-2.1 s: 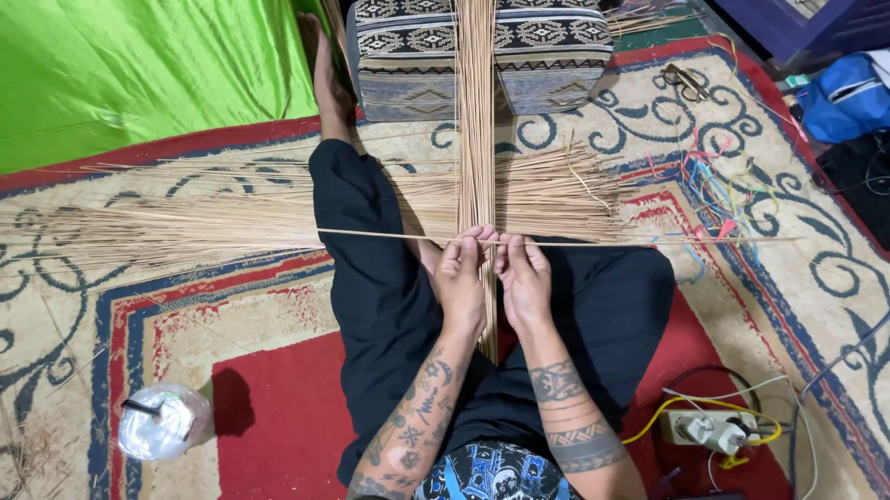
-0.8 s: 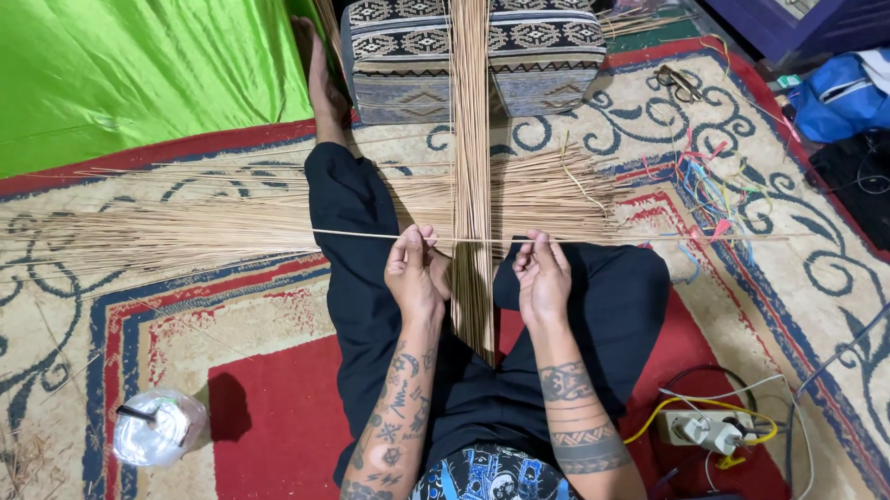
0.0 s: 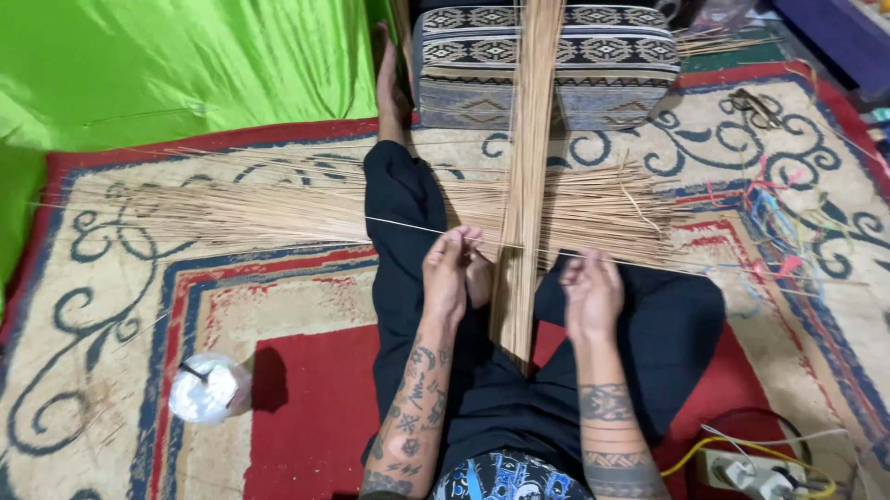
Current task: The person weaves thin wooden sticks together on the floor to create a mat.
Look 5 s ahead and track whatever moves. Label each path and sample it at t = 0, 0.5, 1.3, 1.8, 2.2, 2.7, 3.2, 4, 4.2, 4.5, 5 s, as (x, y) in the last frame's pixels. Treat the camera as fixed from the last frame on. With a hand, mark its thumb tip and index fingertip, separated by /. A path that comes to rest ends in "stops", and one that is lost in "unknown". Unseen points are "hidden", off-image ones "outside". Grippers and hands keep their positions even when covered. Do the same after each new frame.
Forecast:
thin wooden stick: (542, 250) (648, 275) (669, 277) (664, 270) (649, 281) (635, 279) (615, 276) (605, 277) (599, 275) (597, 276) (589, 276)
left hand: (458, 233)/(466, 226) (461, 236)/(462, 230) (485, 238)/(479, 215) (495, 241)/(498, 226) (506, 244)/(511, 232) (488, 239)/(496, 224) (502, 248)/(509, 228) (500, 246)/(500, 235) (509, 251)/(510, 244) stops
right hand: (593, 250)/(584, 251) (592, 254)/(577, 253) (570, 255)/(557, 253) (570, 255)/(558, 252) (571, 256)/(557, 250) (577, 257)/(561, 252) (570, 257)/(553, 253) (555, 260)/(539, 255) (557, 260)/(543, 255) (558, 260)/(544, 255) (553, 262)/(534, 255)

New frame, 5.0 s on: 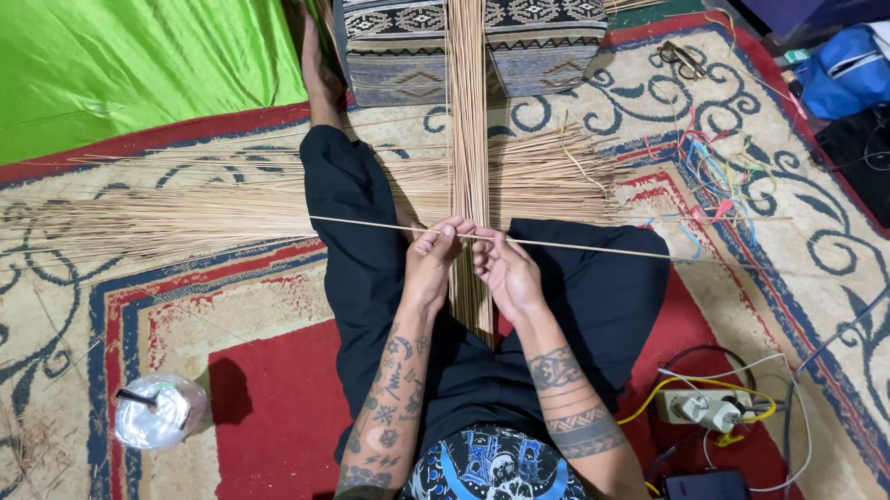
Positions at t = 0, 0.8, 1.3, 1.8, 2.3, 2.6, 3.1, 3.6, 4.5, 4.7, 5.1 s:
thin wooden stick: (535, 243) (531, 232) (525, 229) (508, 232) (506, 234) (496, 234) (454, 245) (400, 235) (329, 227) (330, 226) (306, 242)
left hand: (452, 226)/(460, 217) (391, 229)/(390, 223) (395, 226)/(398, 215) (445, 226)/(449, 217) (456, 229)/(457, 221) (456, 233)/(455, 218) (478, 236)/(480, 223) (451, 231)/(451, 217) (402, 227)/(404, 228) (433, 229)/(438, 223) (364, 231)/(370, 228)
right hand: (499, 233)/(480, 229) (526, 227)/(515, 222) (535, 223)/(526, 218) (525, 225)/(516, 225) (551, 231)/(545, 222) (540, 230)/(536, 221) (526, 232)/(522, 227) (514, 232)/(506, 223) (512, 237)/(508, 225) (517, 233)/(505, 231) (539, 243)/(567, 223)

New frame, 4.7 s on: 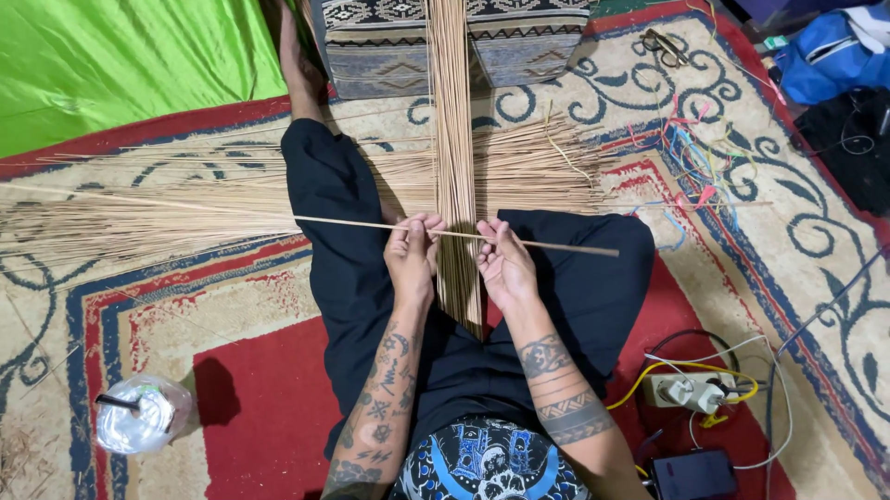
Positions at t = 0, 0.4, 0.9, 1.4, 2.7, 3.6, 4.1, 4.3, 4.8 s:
thin wooden stick: (313, 219) (289, 237) (322, 174) (493, 66) (457, 110) (472, 101) (245, 202) (259, 194) (308, 220)
left hand: (418, 220)/(423, 214) (348, 224)/(354, 221) (389, 203)/(391, 198) (478, 235)/(482, 225) (468, 258)/(472, 256) (471, 221)/(470, 208) (417, 214)/(415, 204) (439, 225)/(439, 217) (449, 233)/(452, 227)
right hand: (503, 222)/(492, 221) (525, 232)/(553, 211) (459, 273)/(453, 261) (477, 264)/(471, 250) (462, 271)/(465, 266) (465, 273)/(459, 271) (523, 238)/(545, 238) (513, 240)/(505, 230) (519, 235)/(508, 234)

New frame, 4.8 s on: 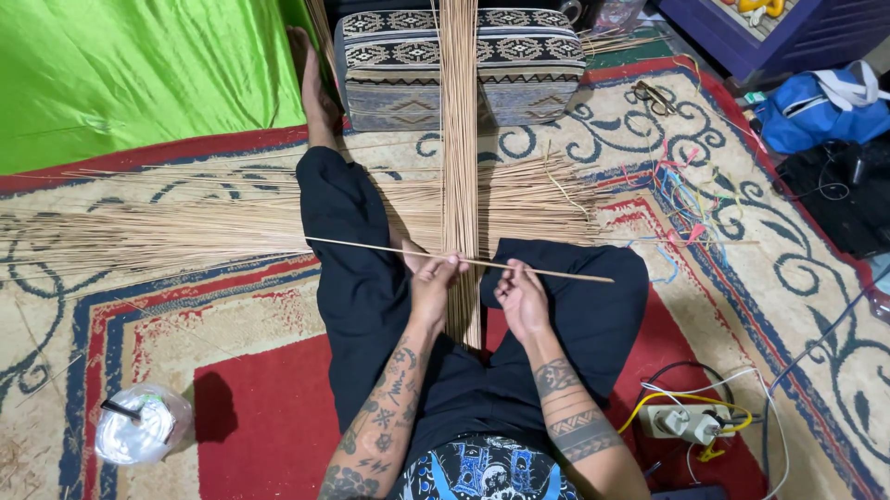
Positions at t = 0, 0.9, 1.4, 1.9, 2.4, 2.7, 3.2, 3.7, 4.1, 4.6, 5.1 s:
thin wooden stick: (320, 240) (417, 255) (486, 263) (567, 278) (571, 267) (501, 236) (407, 206) (345, 127) (462, 132) (476, 139) (452, 138)
left hand: (454, 258)/(456, 252) (417, 251)/(417, 245) (401, 249)/(404, 245) (416, 254)/(416, 249) (414, 253)/(415, 245) (313, 234)/(312, 232) (234, 185)/(230, 190) (368, 58)/(349, 60) (441, 78)/(479, 87) (479, 164)/(480, 169) (452, 162)/(451, 160)
right hand: (520, 262)/(509, 261) (533, 264)/(522, 263) (545, 264)/(531, 261) (529, 268)/(520, 264) (544, 260)/(536, 258) (635, 237)/(625, 236) (676, 214)/(670, 221) (528, 250)/(527, 249) (504, 287)/(503, 284) (508, 273)/(506, 279) (497, 208)/(495, 202)

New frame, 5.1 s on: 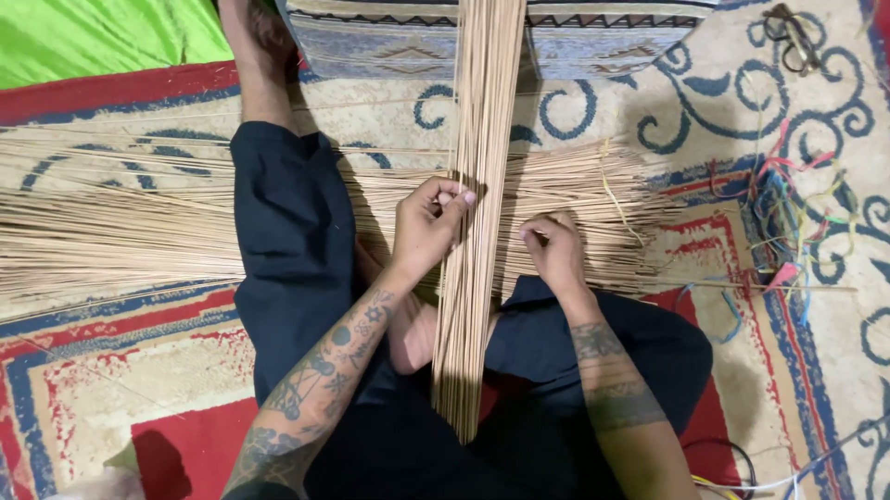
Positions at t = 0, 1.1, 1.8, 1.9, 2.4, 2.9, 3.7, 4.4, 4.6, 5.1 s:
thin wooden stick: hidden (442, 226) (436, 232) (439, 236) (438, 239) (439, 244) (428, 243) (609, 349) (579, 399) (532, 399)
left hand: (467, 195)/(465, 190) (416, 225)/(416, 225) (419, 234)/(419, 236) (428, 240)/(430, 243) (427, 242)/(429, 244) (427, 244)/(432, 244) (402, 241)/(409, 243) (393, 290)/(389, 276) (412, 382)/(417, 353) (319, 380)/(324, 360)
right hand: (523, 233)/(521, 225) (578, 229)/(588, 217) (621, 227)/(604, 226) (569, 234)/(548, 234) (555, 239)/(537, 238) (559, 239)/(545, 236) (559, 239)/(545, 236) (749, 415)/(712, 408) (675, 461)/(637, 436) (617, 393)/(597, 386)

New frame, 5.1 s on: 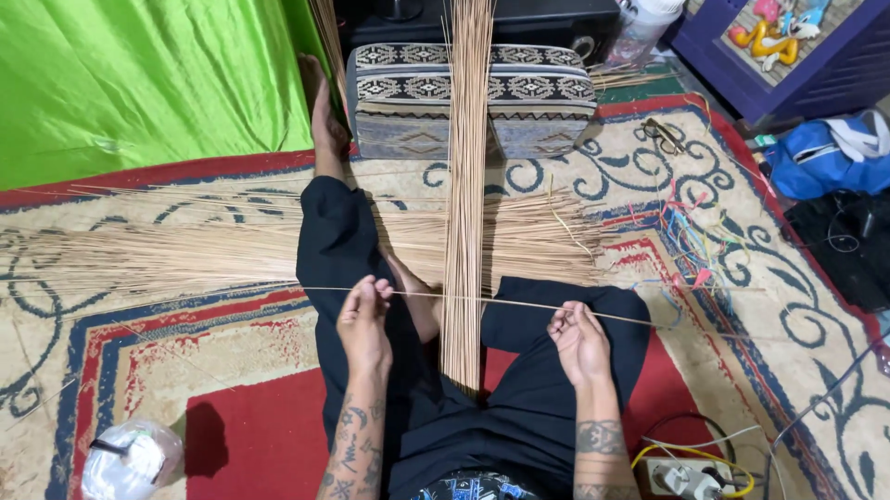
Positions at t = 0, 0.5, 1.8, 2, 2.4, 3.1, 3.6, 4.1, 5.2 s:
thin wooden stick: (515, 303) (535, 311) (564, 313) (560, 316) (540, 329) (548, 325) (553, 336) (558, 335) (528, 332)
left hand: (368, 286)/(371, 277) (436, 302)/(440, 294) (407, 294)/(413, 289) (460, 309)/(463, 303) (392, 286)/(393, 274) (410, 290)/(410, 281) (418, 294)/(425, 282) (439, 301)/(444, 293) (419, 296)/(425, 296)
right hand: (576, 305)/(562, 305) (568, 307)/(557, 307) (577, 308)/(562, 307) (531, 312)/(519, 310) (504, 315)/(489, 315) (514, 314)/(503, 310) (498, 327)/(489, 319) (496, 328)/(488, 318) (501, 324)/(496, 317)

